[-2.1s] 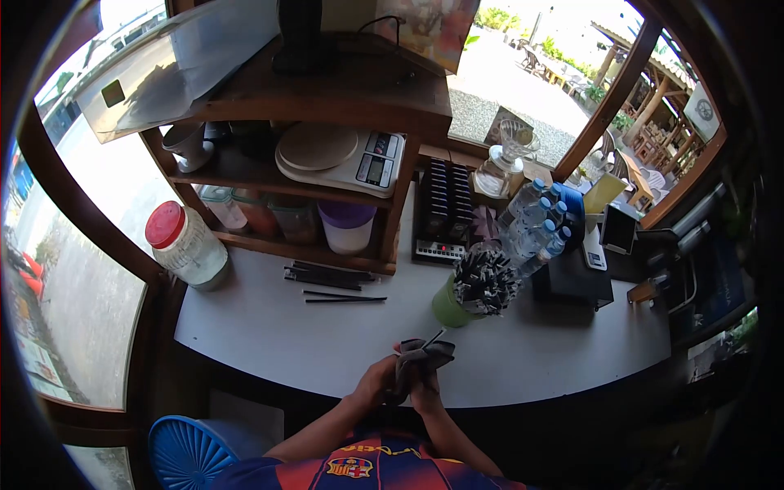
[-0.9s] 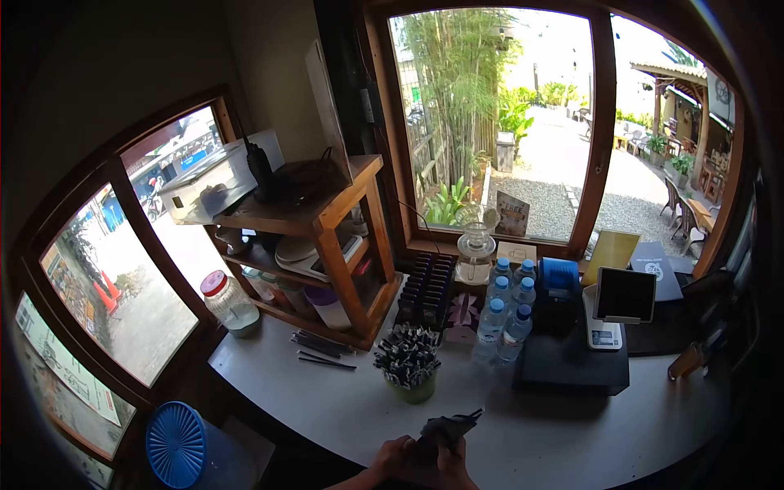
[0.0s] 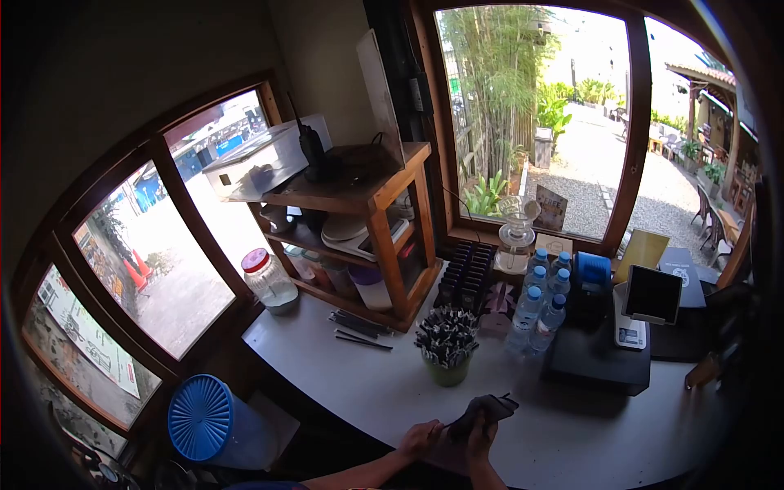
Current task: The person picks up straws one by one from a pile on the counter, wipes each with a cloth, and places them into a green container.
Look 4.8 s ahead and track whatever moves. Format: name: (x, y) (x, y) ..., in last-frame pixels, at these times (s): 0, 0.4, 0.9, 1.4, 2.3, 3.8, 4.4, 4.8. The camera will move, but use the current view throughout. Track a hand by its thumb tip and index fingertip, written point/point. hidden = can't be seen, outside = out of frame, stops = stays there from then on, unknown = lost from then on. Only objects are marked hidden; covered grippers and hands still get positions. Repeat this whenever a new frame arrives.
dark gray cloth: (480, 414) (464, 416) (485, 413) (470, 450) (445, 435) (420, 402) (410, 392) (470, 410)
thin black straw: (478, 412) (477, 397) (477, 417) (487, 440) (439, 320) hidden hidden hidden
thin black straw: (361, 342) (361, 342) (361, 342) (361, 342) (361, 342) (357, 353) (430, 389) (485, 409)
left hand: (441, 426)/(438, 429) (441, 431)/(445, 423) (443, 427)/(442, 430) (442, 450)/(447, 433) (445, 324)/(444, 307) (340, 349)/(339, 346) (388, 394)/(390, 399) (440, 417)/(437, 429)
right hand: (475, 413)/(473, 407) (459, 419)/(456, 412) (481, 414)/(483, 406) (460, 450)/(458, 442) (439, 438)/(440, 428) (413, 397)/(418, 393) (401, 387)/(405, 379) (466, 406)/(466, 394)

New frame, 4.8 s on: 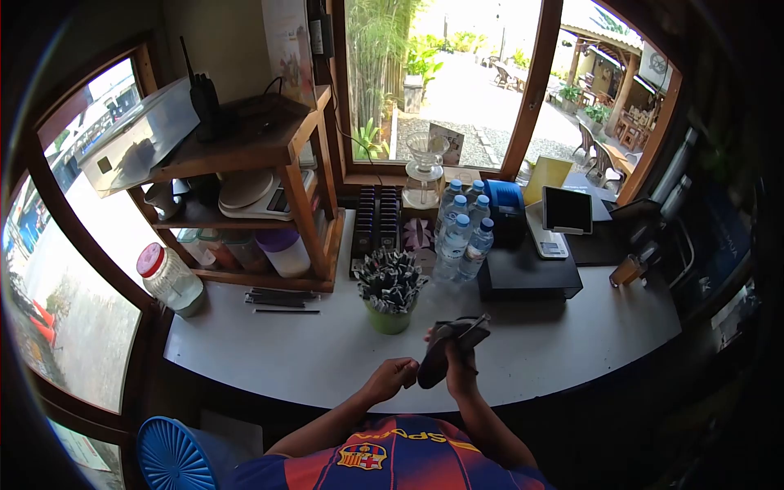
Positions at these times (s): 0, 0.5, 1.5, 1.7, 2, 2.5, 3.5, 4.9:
dark gray cloth: (448, 345) (471, 342) (443, 330) (397, 352) (368, 357) (351, 353) (397, 364) (417, 361)
thin black straw: (453, 342) (486, 321) (444, 330) (408, 336) (360, 350) (313, 269) hidden hidden
left hand: (416, 364)/(417, 377) (457, 351)/(456, 366) (411, 360)/(414, 374) (382, 359)/(386, 363) (353, 357)/(355, 342) (297, 265)/(309, 258) (412, 310)/(398, 267) (277, 321)/(274, 314)
right hand: (445, 343)/(436, 332) (476, 337)/(465, 329) (439, 332)/(427, 323) (395, 349)/(388, 338) (354, 366)/(353, 361) (344, 363)/(347, 354) (395, 370)/(389, 365) (447, 347)/(462, 337)

